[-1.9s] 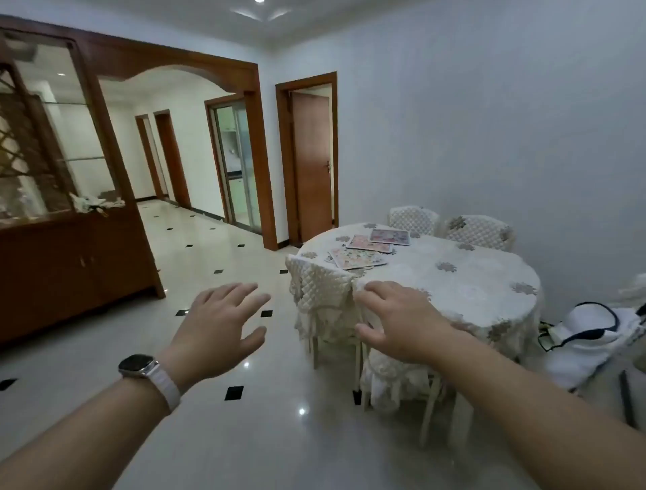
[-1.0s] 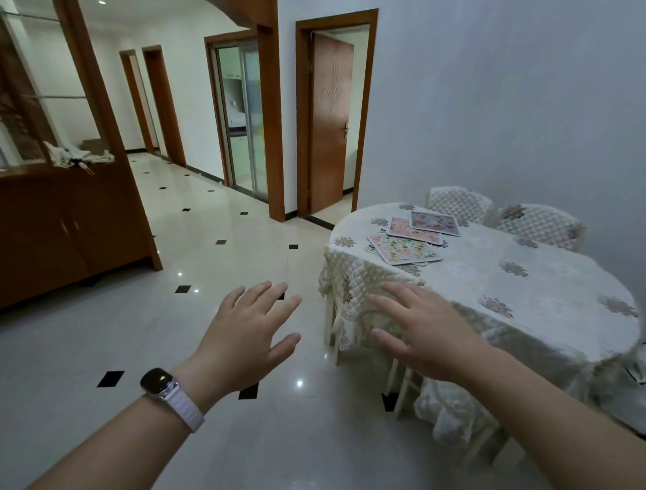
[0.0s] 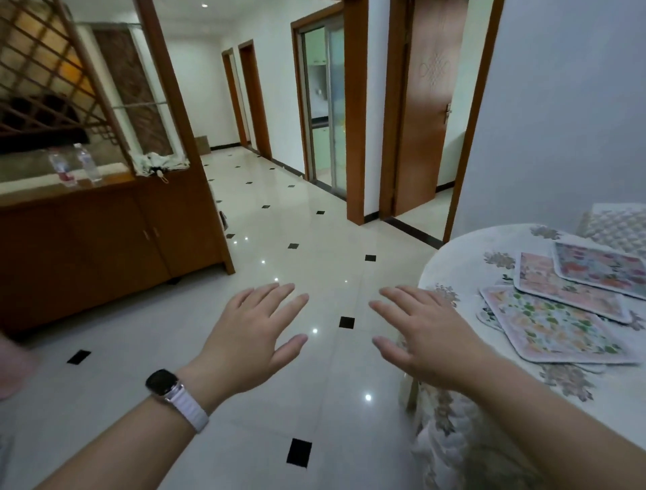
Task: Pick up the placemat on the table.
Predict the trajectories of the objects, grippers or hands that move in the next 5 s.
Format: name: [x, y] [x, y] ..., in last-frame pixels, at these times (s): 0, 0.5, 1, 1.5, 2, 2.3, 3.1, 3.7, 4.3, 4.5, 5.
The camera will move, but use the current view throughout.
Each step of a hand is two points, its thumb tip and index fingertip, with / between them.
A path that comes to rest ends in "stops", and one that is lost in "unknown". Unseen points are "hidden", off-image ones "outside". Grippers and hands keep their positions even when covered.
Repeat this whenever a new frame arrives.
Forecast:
left hand: [303, 334]/[301, 300] [270, 252]/[274, 238] [286, 213]/[289, 206] [334, 179]/[336, 175] [372, 168]/[374, 165] [384, 162]/[388, 159] [448, 157]/[455, 157] [511, 163]/[521, 165] [564, 197]/[577, 203] [578, 205]/[591, 214] [593, 233]/[607, 244]
right hand: [374, 335]/[367, 297] [305, 252]/[311, 239] [315, 215]/[323, 209] [365, 171]/[369, 166] [388, 165]/[393, 162] [400, 159]/[406, 159] [461, 161]/[470, 164] [519, 166]/[531, 171] [555, 197]/[568, 208] [563, 207]/[576, 216] [560, 223]/[567, 234]

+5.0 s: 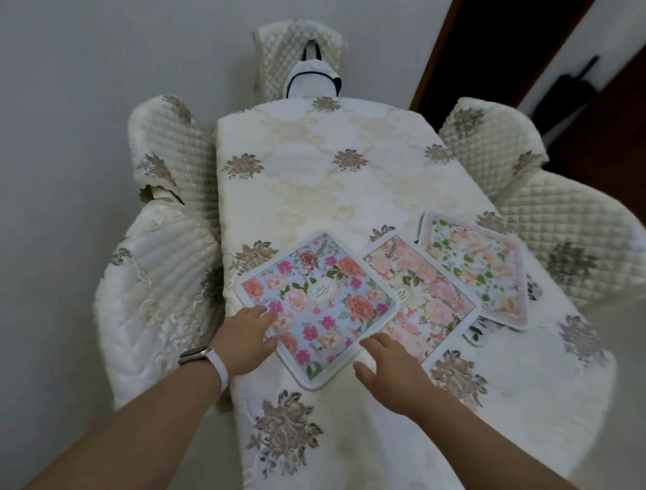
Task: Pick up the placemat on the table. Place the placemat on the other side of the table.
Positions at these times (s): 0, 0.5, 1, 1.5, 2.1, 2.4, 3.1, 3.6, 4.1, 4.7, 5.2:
blue floral placemat: [317, 303] [319, 299] [319, 302] [323, 306] [340, 326] [363, 348] [581, 438] outside outside outside outside
left hand: [276, 335]/[274, 311] [282, 299]/[276, 282] [289, 265]/[276, 254] [289, 272]/[279, 272] [292, 297]/[283, 300] [308, 318]/[301, 318] [501, 397]/[492, 393] outside outside outside outside
right hand: [355, 361]/[359, 336] [357, 338]/[372, 328] [365, 332]/[373, 331] [369, 333]/[371, 324] [398, 340]/[398, 336] [427, 362]/[426, 358] outside outside outside outside outside

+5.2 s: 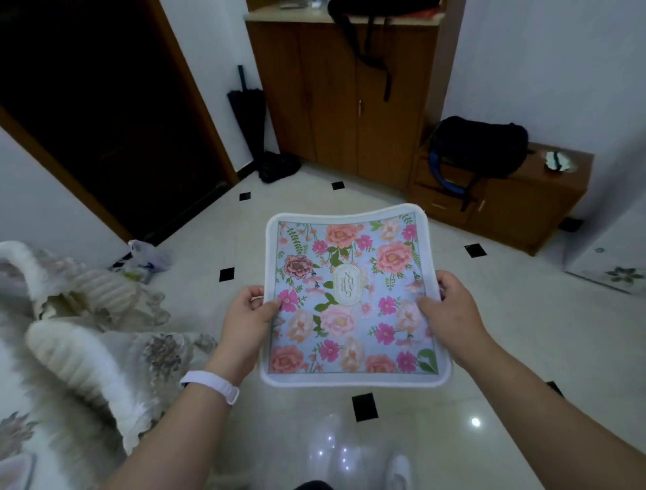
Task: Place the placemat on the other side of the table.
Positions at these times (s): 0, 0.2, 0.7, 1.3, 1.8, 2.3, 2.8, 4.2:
blue floral placemat: [349, 296] [328, 274] [246, 216] [165, 186] [143, 148] [107, 149] [17, 160] outside
left hand: [280, 297]/[274, 296] [263, 281]/[256, 281] [199, 235]/[193, 238] [125, 207]/[122, 215] [111, 168]/[109, 176] [78, 172]/[74, 176] outside outside
right hand: [419, 296]/[417, 282] [391, 268]/[389, 255] [292, 197]/[287, 190] [203, 164]/[196, 157] [173, 131]/[166, 123] [135, 132]/[126, 125] [43, 138]/[32, 132] outside

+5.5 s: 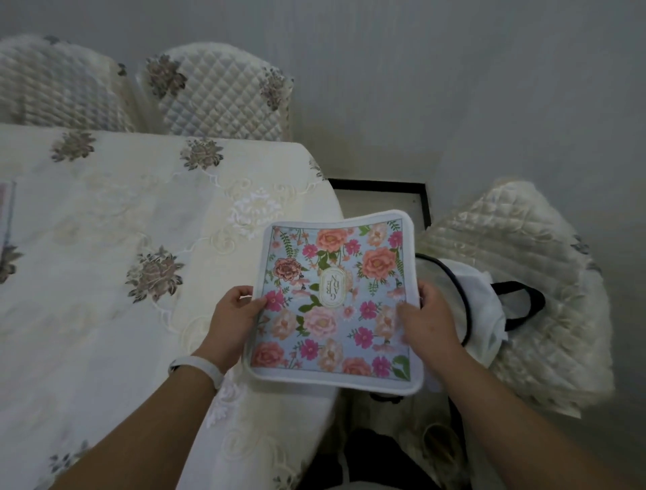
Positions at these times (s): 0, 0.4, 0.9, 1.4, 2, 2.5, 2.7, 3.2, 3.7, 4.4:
blue floral placemat: [332, 299] [320, 277] [331, 260] [319, 277] [304, 282] [306, 279] [301, 283] [298, 288] [297, 285] [291, 284]
left hand: [267, 295]/[261, 294] [267, 314]/[263, 308] [289, 290]/[285, 278] [294, 312]/[281, 300] [267, 327]/[256, 309] [247, 302]/[244, 284] [239, 299]/[235, 285] [257, 343]/[233, 312] [243, 358]/[220, 319] [233, 356]/[213, 319]
right hand: [403, 299]/[399, 285] [379, 257]/[375, 245] [385, 260]/[382, 247] [353, 303]/[355, 287] [377, 278]/[378, 271] [370, 309]/[364, 297] [360, 318]/[355, 306] [353, 342]/[361, 299] [350, 345]/[361, 297] [339, 346]/[353, 298]

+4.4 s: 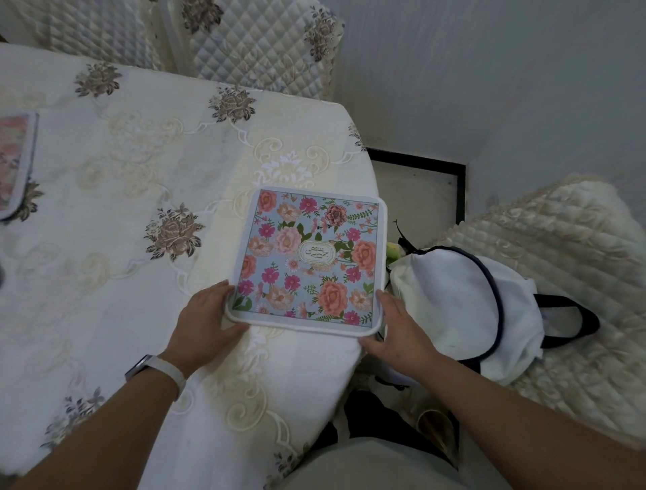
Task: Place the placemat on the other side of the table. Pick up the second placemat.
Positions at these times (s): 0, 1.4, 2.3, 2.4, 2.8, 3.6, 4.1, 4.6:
blue floral placemat: [311, 259] [298, 246] stops
left hand: [246, 328]/[229, 287] [148, 417]/[110, 380] outside unknown
right hand: [357, 336]/[378, 287] [245, 326]/[229, 296] outside outside unknown

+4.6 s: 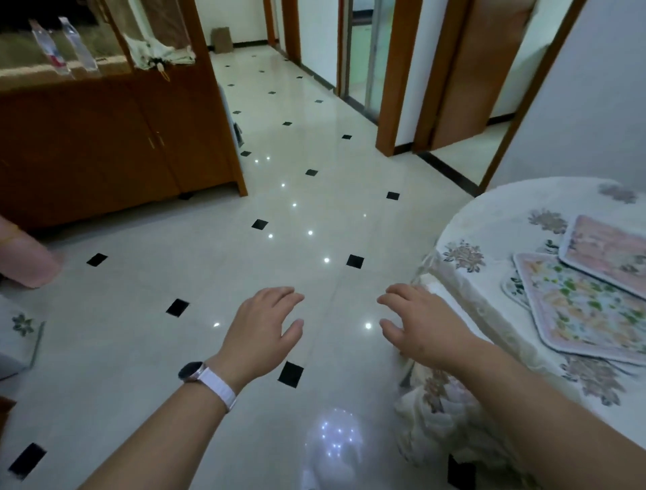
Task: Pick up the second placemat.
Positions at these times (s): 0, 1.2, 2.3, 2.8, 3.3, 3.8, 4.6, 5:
pink floral placemat: [609, 255] [609, 255] [609, 255] [609, 255] [609, 255] [609, 255] [621, 256] [623, 264]
left hand: [298, 320]/[297, 300] [427, 210]/[426, 204] [406, 141]/[412, 140] [438, 142]/[445, 143] [506, 141]/[515, 144] [559, 178]/[568, 187] [606, 214]/[612, 218] [624, 224]/[625, 225]
right hand: [382, 318]/[379, 297] [478, 230]/[480, 225] [434, 159]/[443, 159] [468, 157]/[478, 158] [530, 161]/[543, 164] [558, 210]/[569, 221] [605, 251]/[606, 263] [623, 264]/[629, 272]

